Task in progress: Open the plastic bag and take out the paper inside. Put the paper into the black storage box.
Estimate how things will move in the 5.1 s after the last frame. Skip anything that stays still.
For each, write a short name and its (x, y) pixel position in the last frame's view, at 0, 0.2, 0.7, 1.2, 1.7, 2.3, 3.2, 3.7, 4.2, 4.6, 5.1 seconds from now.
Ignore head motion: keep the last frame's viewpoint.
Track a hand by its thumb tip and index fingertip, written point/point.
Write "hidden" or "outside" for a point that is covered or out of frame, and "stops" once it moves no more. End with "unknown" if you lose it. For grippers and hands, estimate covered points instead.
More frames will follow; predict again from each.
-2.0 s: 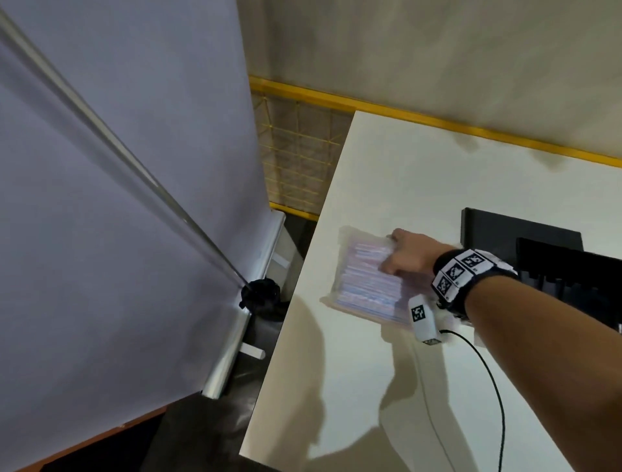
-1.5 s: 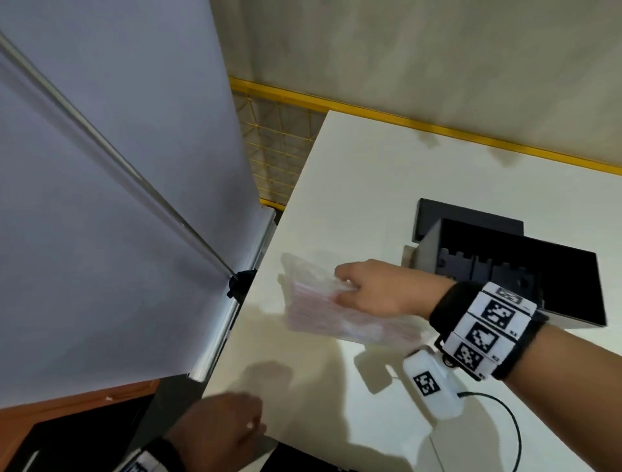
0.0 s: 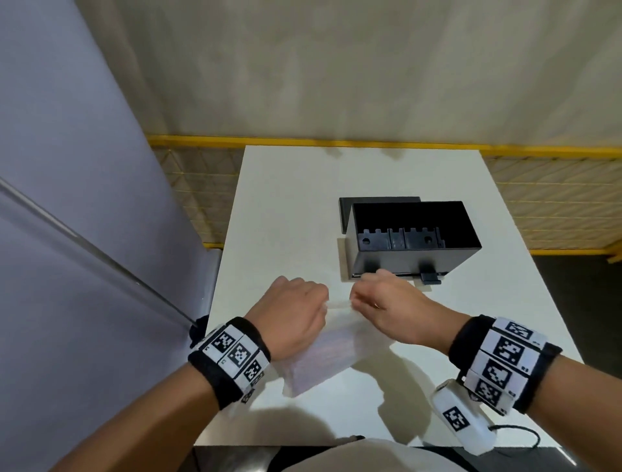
clear plastic bag: (332, 344) (334, 345) (338, 332) (366, 330) (372, 323) (358, 315) (349, 303) (343, 310) (357, 327) (376, 324) (358, 263)
bundle of striped paper straws: (326, 355) (327, 355) (329, 345) (359, 340) (375, 316) (366, 326) (348, 305) (345, 310) (370, 325) (385, 323) (362, 263)
left hand: (322, 304)/(316, 309) (336, 307)/(329, 302) (331, 303)/(308, 309) (310, 304)/(295, 304) (313, 288)/(317, 281) (349, 281)/(330, 286) (316, 285)/(297, 298) (331, 293)/(318, 240) (327, 262)/(336, 264) (327, 248)/(329, 253) (368, 237)/(368, 229)
right hand: (353, 302)/(364, 313) (337, 306)/(356, 312) (387, 306)/(394, 310) (449, 308)/(453, 311) (381, 305)/(381, 308) (350, 290)/(361, 296) (378, 274)/(389, 274) (387, 277)/(378, 270) (366, 327)/(368, 299) (387, 328)/(399, 329) (347, 281)/(347, 267)

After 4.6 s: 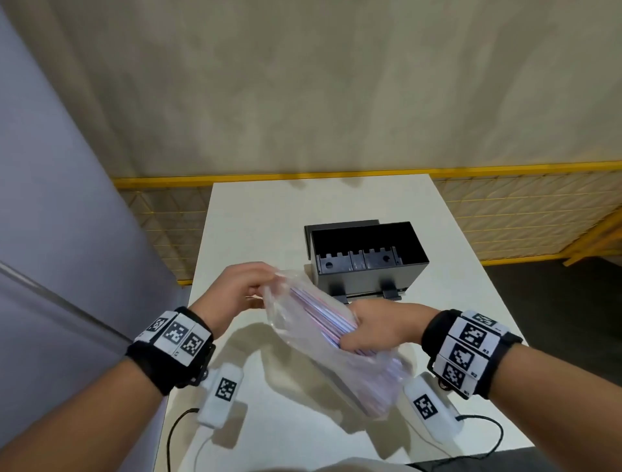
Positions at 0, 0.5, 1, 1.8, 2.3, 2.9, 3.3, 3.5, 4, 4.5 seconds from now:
clear plastic bag: (330, 343) (308, 286) (387, 215) (366, 212) (363, 212) (352, 217) (357, 219) (359, 218) (356, 228) (357, 218)
bundle of striped paper straws: (338, 341) (311, 286) (403, 216) (367, 215) (361, 222) (349, 227) (353, 230) (355, 230) (350, 239) (347, 234)
left hand: (277, 275)/(283, 280) (316, 261)/(317, 255) (370, 205)/(388, 192) (341, 217)/(327, 203) (297, 189)/(324, 201) (293, 193)/(319, 204) (285, 192)/(314, 204) (284, 191)/(315, 204) (291, 194)/(322, 207) (289, 194)/(320, 207)
right hand: (342, 346)/(354, 346) (294, 304)/(298, 291) (392, 218)/(386, 202) (390, 218)/(384, 205) (385, 216)/(385, 206) (360, 225)/(357, 200) (373, 224)/(371, 202) (375, 223)/(372, 201) (364, 231)/(360, 212) (373, 224)/(367, 203)

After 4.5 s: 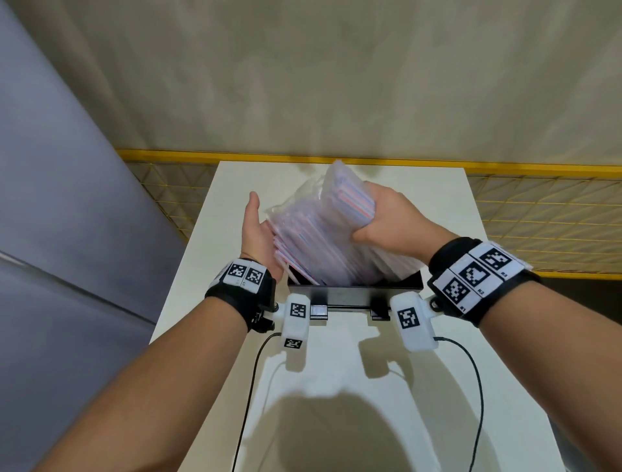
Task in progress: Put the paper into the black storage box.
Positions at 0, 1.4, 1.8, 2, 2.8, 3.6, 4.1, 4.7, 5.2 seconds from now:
clear plastic bag: (335, 227) (344, 230) (340, 236) (341, 231) (332, 236) (334, 236) (340, 236) (334, 242) (329, 239)
bundle of striped paper straws: (323, 244) (326, 250) (322, 253) (323, 253) (319, 251) (317, 257) (317, 258) (310, 256) (309, 255)
left hand: (257, 191)/(301, 207) (275, 198)/(315, 211) (275, 201)/(313, 216) (276, 202)/(313, 217) (271, 181)/(316, 204) (266, 195)/(313, 215) (269, 196)/(315, 216) (264, 199)/(282, 225) (263, 192)/(299, 217)
right hand: (353, 237)/(351, 209) (360, 234)/(357, 209) (368, 231)/(362, 214) (368, 232)/(363, 214) (344, 242)/(343, 218) (352, 238)/(345, 221) (355, 244)/(350, 220) (353, 253)/(345, 231) (345, 251)/(339, 231)

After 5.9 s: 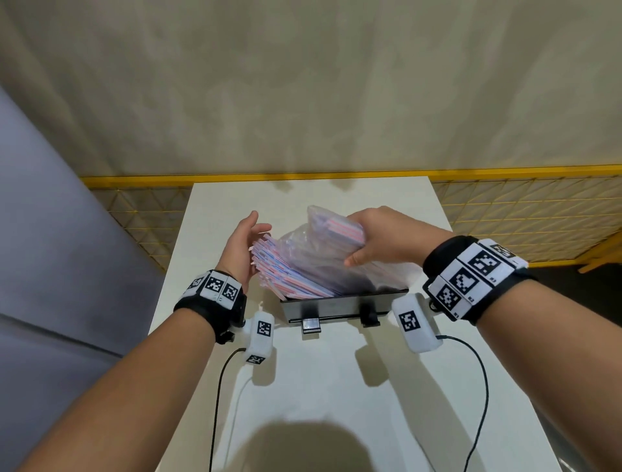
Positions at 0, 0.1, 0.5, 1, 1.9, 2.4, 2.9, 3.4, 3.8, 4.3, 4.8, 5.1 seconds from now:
clear plastic bag: (328, 254) (331, 251) (338, 252) (348, 247) (351, 233) (342, 242) (347, 229) (346, 239) (350, 238) (348, 242) (347, 234) (344, 234)
bundle of striped paper straws: (304, 272) (305, 271) (309, 271) (325, 274) (331, 264) (330, 266) (328, 260) (327, 266) (331, 268) (335, 269) (330, 267) (326, 267)
left hand: (256, 213)/(276, 231) (256, 214)/(274, 232) (271, 214)/(276, 219) (312, 257)/(306, 235) (293, 241)/(295, 242) (303, 264)/(291, 229) (299, 262)/(294, 222) (306, 267)/(297, 222) (313, 233)/(308, 240) (309, 266)/(301, 254) (297, 248)/(299, 239) (294, 246)/(293, 246)
right hand: (342, 264)/(346, 242) (348, 259)/(352, 239) (366, 260)/(364, 243) (369, 248)/(376, 238) (392, 249)/(385, 240) (383, 265)/(376, 249) (367, 258)/(365, 248) (382, 260)/(373, 254) (383, 255)/(380, 242) (387, 275)/(387, 254) (394, 263)/(387, 259) (384, 260)/(386, 254)

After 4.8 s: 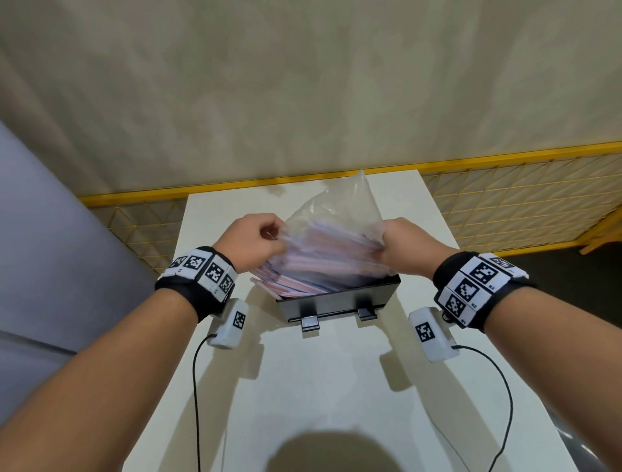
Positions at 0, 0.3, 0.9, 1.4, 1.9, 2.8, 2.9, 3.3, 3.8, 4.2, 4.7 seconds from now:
clear plastic bag: (335, 231) (333, 231) (337, 229) (340, 222) (335, 231) (335, 234) (335, 236) (331, 238) (336, 249) (341, 255) (347, 238)
bundle of striped paper straws: (322, 264) (318, 264) (321, 266) (324, 263) (320, 266) (323, 268) (324, 269) (318, 272) (314, 274) (308, 276) (313, 266)
left hand: (288, 248)/(288, 239) (284, 246)/(284, 246) (292, 236)/(288, 237) (286, 226)/(290, 226) (279, 213)/(284, 217) (294, 236)/(296, 235) (294, 235)/(294, 236) (292, 234)/(288, 237) (302, 246)/(288, 251) (305, 237)/(303, 243) (296, 263)/(295, 241)
right hand: (384, 255)/(377, 252) (374, 253)/(375, 247) (371, 249)/(372, 240) (389, 213)/(398, 224) (396, 251)/(403, 262) (383, 250)/(377, 236) (378, 257)/(374, 238) (360, 273)/(363, 251) (363, 275)/(366, 269) (359, 274)/(363, 270) (355, 267)/(361, 263)

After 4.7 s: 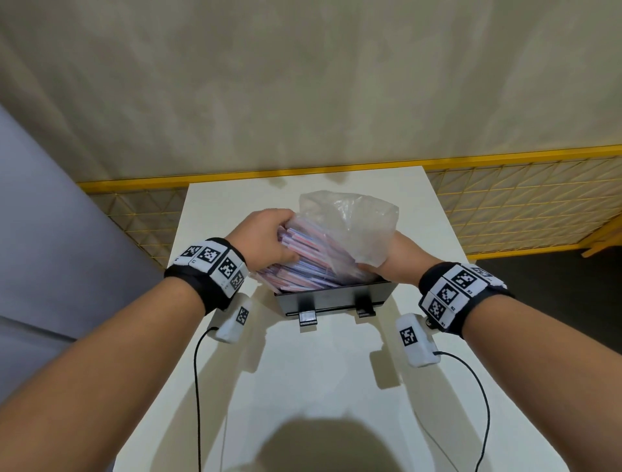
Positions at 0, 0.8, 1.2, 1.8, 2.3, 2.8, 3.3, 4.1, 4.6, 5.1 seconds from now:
clear plastic bag: (348, 234) (341, 236) (341, 235) (337, 225) (345, 220) (343, 226) (330, 225) (319, 227) (309, 220) (161, 261)
left hand: (296, 258)/(295, 235) (302, 252)/(288, 220) (289, 227)/(284, 216) (296, 245)/(294, 215) (300, 218)/(295, 222) (290, 234)/(289, 237) (279, 240)/(278, 237) (267, 245)/(267, 255) (253, 253)/(253, 246) (176, 282)/(154, 236)
right hand: (355, 263)/(362, 260) (360, 268)/(363, 264) (379, 257)/(373, 252) (394, 237)/(380, 240) (397, 240)/(395, 241) (414, 231)/(396, 237) (397, 227)/(384, 232) (392, 215)/(382, 218) (381, 206)/(371, 201) (234, 267)/(216, 259)

